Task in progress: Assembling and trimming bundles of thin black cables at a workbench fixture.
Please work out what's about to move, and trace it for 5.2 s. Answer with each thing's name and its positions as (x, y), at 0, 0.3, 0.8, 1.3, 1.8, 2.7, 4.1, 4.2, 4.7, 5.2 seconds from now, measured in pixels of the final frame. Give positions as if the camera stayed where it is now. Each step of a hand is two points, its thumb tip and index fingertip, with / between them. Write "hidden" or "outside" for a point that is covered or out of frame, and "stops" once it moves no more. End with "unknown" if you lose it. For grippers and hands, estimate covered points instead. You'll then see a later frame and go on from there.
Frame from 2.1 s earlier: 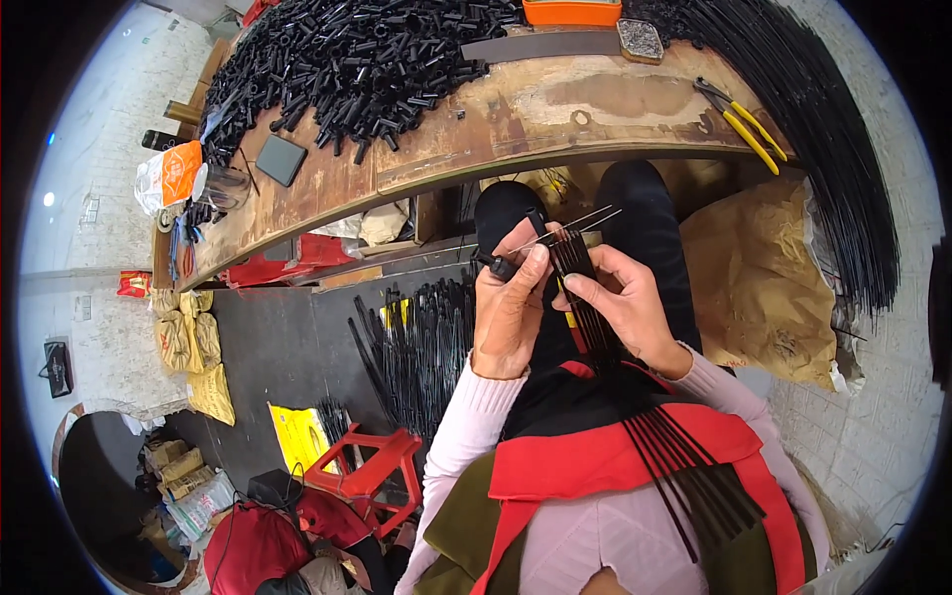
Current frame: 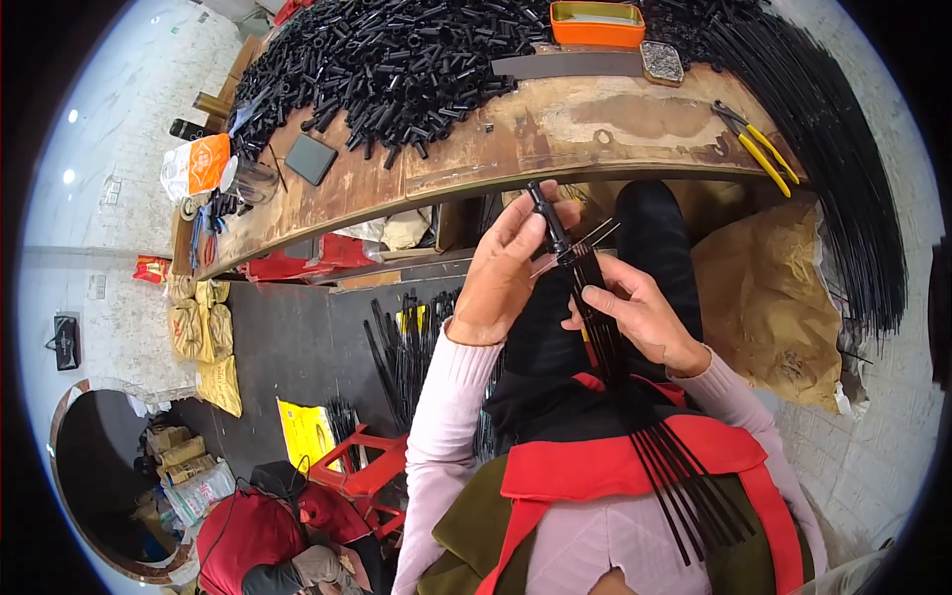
bundle of thin black ribs: (622, 379) (622, 379) (620, 381) (621, 381) (625, 380) (623, 380) (539, 292) stops
black plastic tubular runner: (549, 219) (540, 212) (545, 209) (550, 207) (553, 210) (552, 217) (494, 195) (495, 192) (494, 197) (500, 198)
left hand: (543, 215)/(556, 196) (558, 224)/(550, 206) (557, 222)/(542, 195) (554, 220)/(550, 199) (560, 223)/(553, 203) (559, 259)/(537, 242) (511, 246)/(508, 206) (510, 237)/(509, 203) (502, 238)/(511, 206) (515, 246)/(520, 209)
right hand: (587, 290)/(569, 271) (587, 291)/(568, 267) (587, 292)/(568, 265) (590, 289)/(570, 265) (594, 283)/(575, 257) (591, 286)/(572, 265) (547, 263)/(538, 250) (546, 260)/(538, 247) (545, 258)/(536, 247) (558, 266)/(547, 254)

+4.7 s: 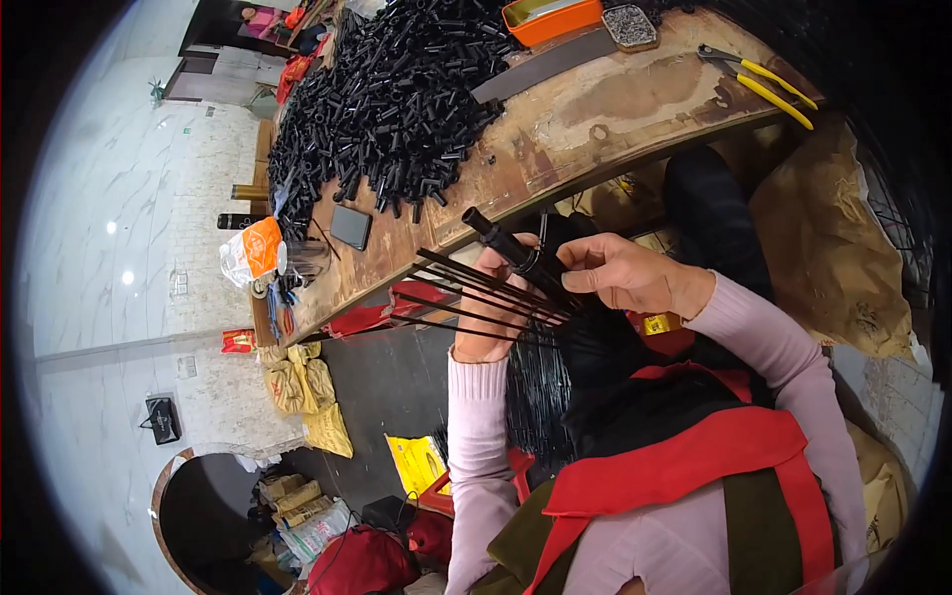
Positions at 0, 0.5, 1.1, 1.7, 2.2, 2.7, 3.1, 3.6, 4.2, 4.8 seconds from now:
bundle of thin black ribs: (562, 315) (563, 321) (567, 330) (546, 323) (556, 302) (562, 303) (564, 303) (558, 312) (561, 305) (573, 294)
black plastic tubular runner: (498, 239) (501, 241) (502, 250) (510, 251) (520, 223) (525, 221) (521, 225) (513, 243) (515, 237) (538, 227)
left hand: (515, 277)/(519, 241) (526, 284)/(526, 243) (534, 284)/(533, 246) (571, 290)/(540, 266) (563, 264)/(551, 246) (567, 258)/(555, 241) (571, 258)/(555, 244) (571, 274)/(552, 256) (570, 268)/(558, 246) (593, 261)/(591, 245)
right hand: (564, 282)/(554, 273) (574, 290)/(562, 280) (575, 294)/(564, 281) (573, 299)/(570, 284) (580, 275)/(580, 256) (582, 266)/(582, 255) (577, 272)/(575, 261) (581, 291)/(574, 279) (581, 279)/(577, 275) (600, 273)/(600, 261)

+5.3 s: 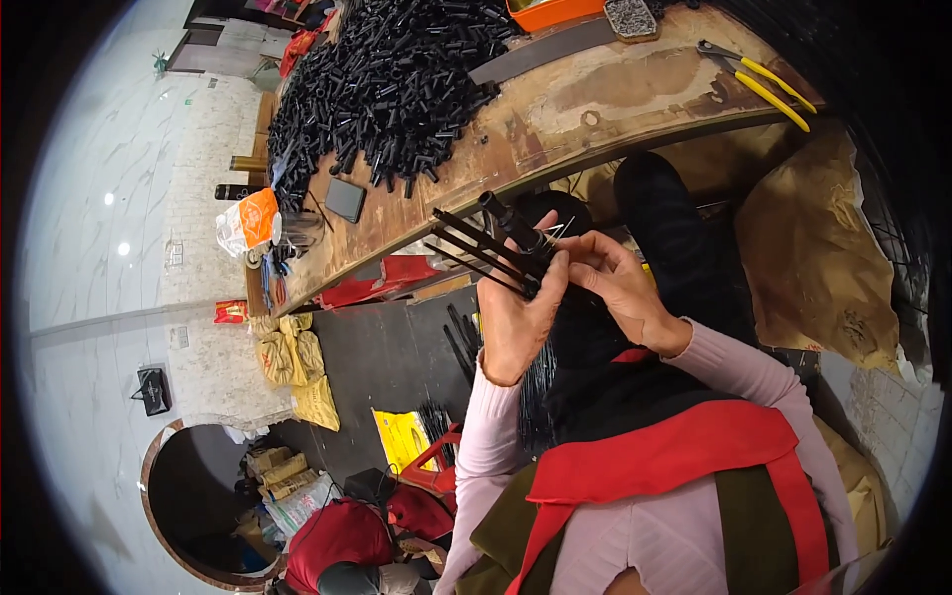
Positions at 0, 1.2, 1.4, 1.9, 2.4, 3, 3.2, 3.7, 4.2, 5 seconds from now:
bundle of thin black ribs: (544, 289) (554, 285) (581, 258) (561, 248) (564, 308) (564, 290) (567, 289) (612, 310) (606, 266) (602, 292)
black plastic tubular runner: (512, 223) (546, 247) (575, 220) (554, 215) (538, 252) (549, 233) (555, 230) (615, 264) (603, 215) (604, 243)
yellow-handled cutting pliers: (756, 79) (741, 45) (703, 208) (682, 243) (665, 295) (662, 276) (653, 277) (685, 364) (679, 307) (687, 343)
left hand: (558, 258)/(554, 232) (599, 280)/(596, 253) (614, 262)/(621, 251) (600, 247)/(606, 233) (593, 295)/(609, 246) (608, 282)/(617, 238) (609, 279)/(616, 232) (636, 304)/(650, 257) (639, 271)/(656, 228) (633, 292)/(647, 247)
right hand: (569, 268)/(565, 260) (747, 65)/(750, 55) (699, 197)/(692, 209) (688, 260)/(661, 210) (704, 287)/(648, 241) (708, 264)/(656, 228) (691, 264)/(640, 222) (684, 364)/(686, 325) (693, 315)/(706, 273) (697, 351)/(702, 302)

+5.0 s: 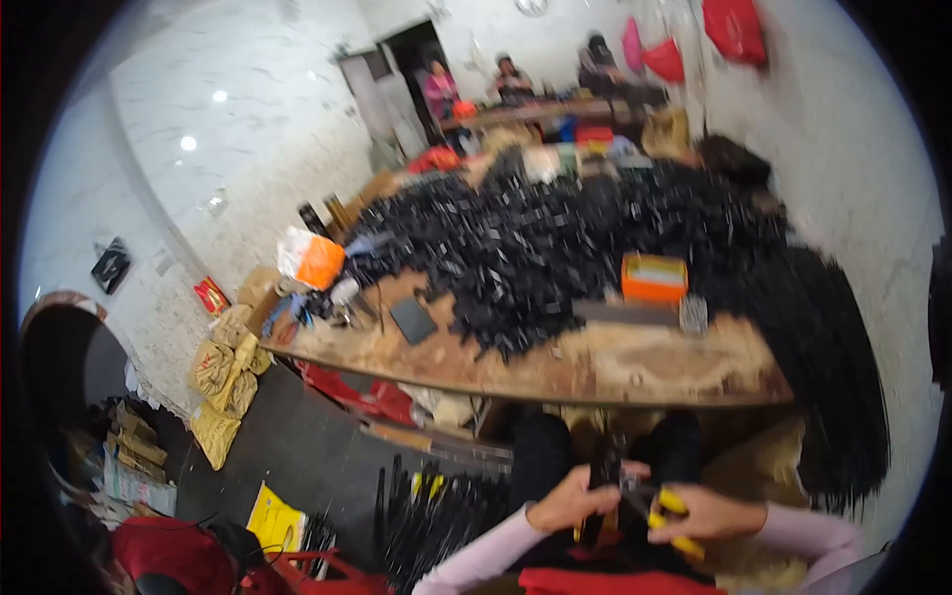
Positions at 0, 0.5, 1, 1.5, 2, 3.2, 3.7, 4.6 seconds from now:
bundle of thin black ribs: (598, 488) (571, 483) (575, 485) (579, 481) (572, 477) (574, 473) (582, 469) (586, 478)
black plastic tubular runner: (613, 457) (583, 451) (593, 457) (594, 451) (577, 439) (584, 435) (589, 427) (600, 441)
yellow-handled cutting pliers: (663, 515) (636, 496) (647, 502) (645, 499) (639, 483) (642, 461) (648, 453) (649, 471)
left hand: (622, 491)/(638, 466) (602, 484)/(606, 476) (605, 499)/(604, 489) (607, 489)/(609, 482) (604, 470)/(601, 463) (604, 468)/(597, 468) (609, 460)/(608, 468) (618, 470)/(624, 446)
right hand: (656, 534)/(664, 507) (637, 511)/(642, 520) (644, 511)/(667, 536) (642, 509)/(657, 520) (649, 499)/(632, 467) (666, 465)/(646, 426) (668, 475)/(664, 441) (662, 498)/(661, 459)

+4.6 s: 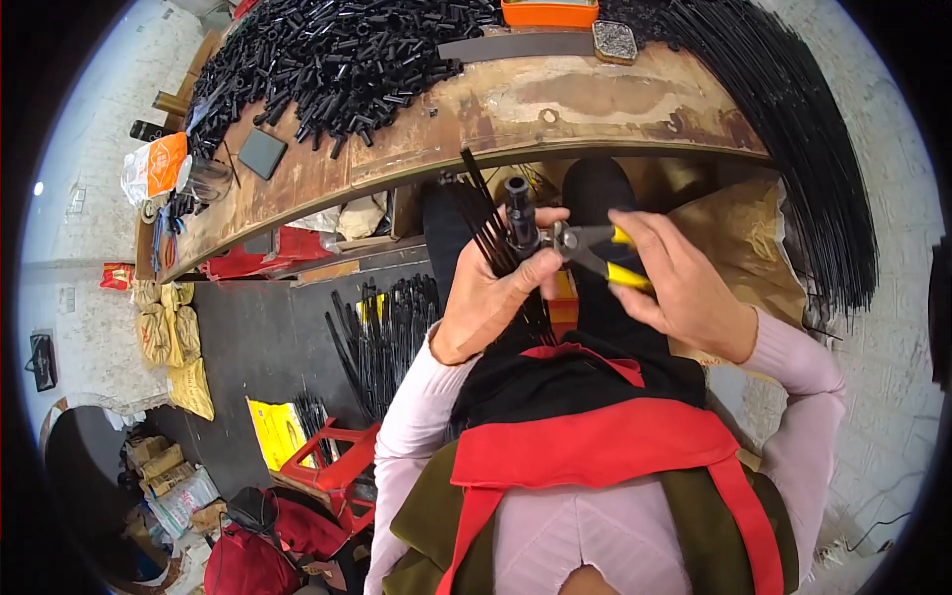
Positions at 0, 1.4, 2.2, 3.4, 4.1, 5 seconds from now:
bundle of thin black ribs: (513, 274) (496, 284) (518, 213) (475, 273) (506, 263) (484, 264)
black plastic tubular runner: (521, 214) (514, 249) (519, 170) (486, 223) (516, 214) (501, 216)
yellow-handled cutting pliers: (604, 251) (608, 299) (607, 42) (596, 213) (619, 226) (592, 273)
left hand: (557, 257)/(560, 217) (556, 304)/(546, 278) (549, 194)/(554, 178) (472, 250)/(531, 214) (509, 246)/(554, 215) (485, 240)/(553, 248)
right hand: (630, 289)/(619, 233) (606, 317)/(625, 353) (632, 51)/(629, 43) (545, 252)/(545, 233) (564, 250)/(567, 235) (603, 285)/(584, 256)

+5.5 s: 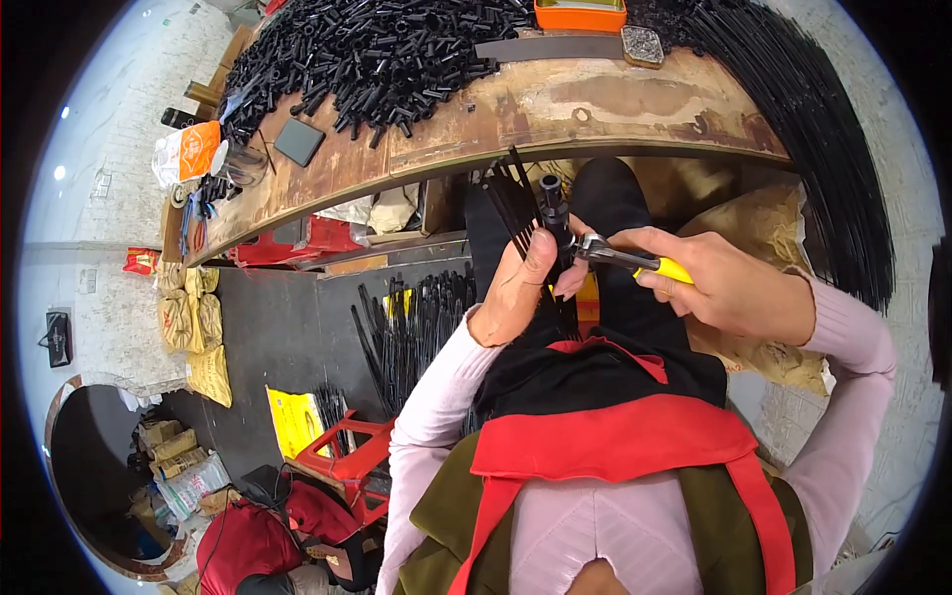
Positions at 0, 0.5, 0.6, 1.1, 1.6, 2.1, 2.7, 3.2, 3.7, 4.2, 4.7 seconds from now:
bundle of thin black ribs: (535, 256) (534, 241) (545, 222) (432, 198) (616, 209) (565, 283) (570, 265) (601, 246) (610, 253) (610, 207) (601, 218)
black plastic tubular runner: (553, 208) (554, 198) (567, 184) (422, 162) hidden hidden hidden hidden hidden hidden hidden
yellow-handled cutting pliers: (637, 260) (644, 252) (650, 230) (687, 130) (699, 110) stops
left hand: (538, 232)/(591, 245) (534, 214)/(589, 232) (546, 200)/(599, 222) (422, 173)/(459, 164) (465, 217)/(500, 199) (548, 259)/(565, 254) (559, 239)/(554, 225) (608, 238)/(585, 226) (610, 252)/(596, 226) (618, 202)/(606, 197) (613, 204)/(610, 200)
right hand: (647, 282)/(624, 256) (655, 275)/(625, 239) (664, 253)/(635, 219) (675, 159)/(684, 130) (706, 226)/(706, 200) (573, 305)/(575, 262) (574, 251)/(574, 211) (612, 241)/(633, 217) (630, 252)/(645, 219) (638, 202)/(653, 182) (670, 57)/(672, 52)

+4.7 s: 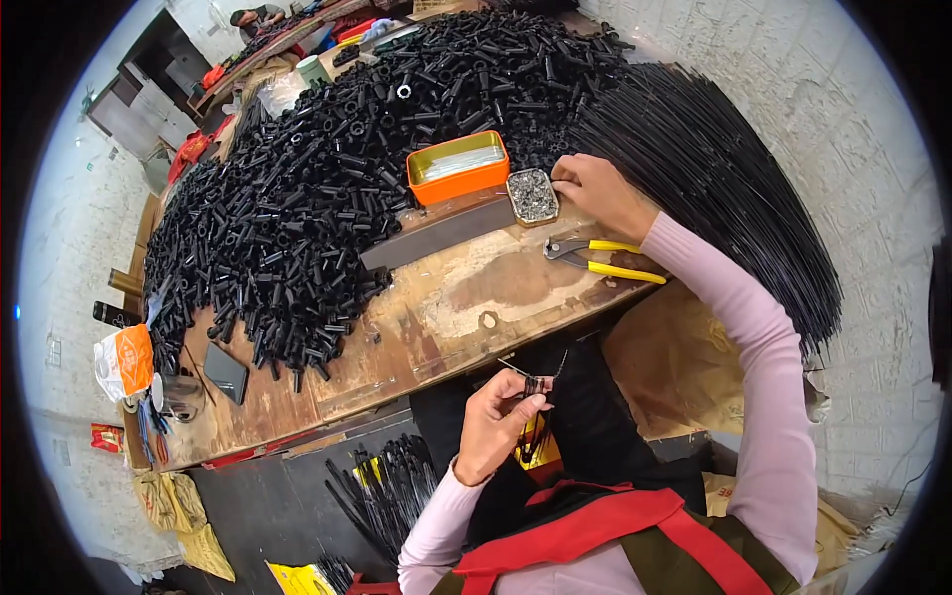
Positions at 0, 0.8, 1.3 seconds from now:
bundle of thin black ribs: (533, 416) (544, 449) (554, 465)
small black plastic notched cap: hidden (551, 395) (566, 418)
left hand: (540, 398)/(536, 394) (560, 439)/(559, 394) (566, 451)/(570, 414)
right hand: (561, 183)/(563, 175) (569, 396)/(555, 378) (584, 414)/(568, 400)

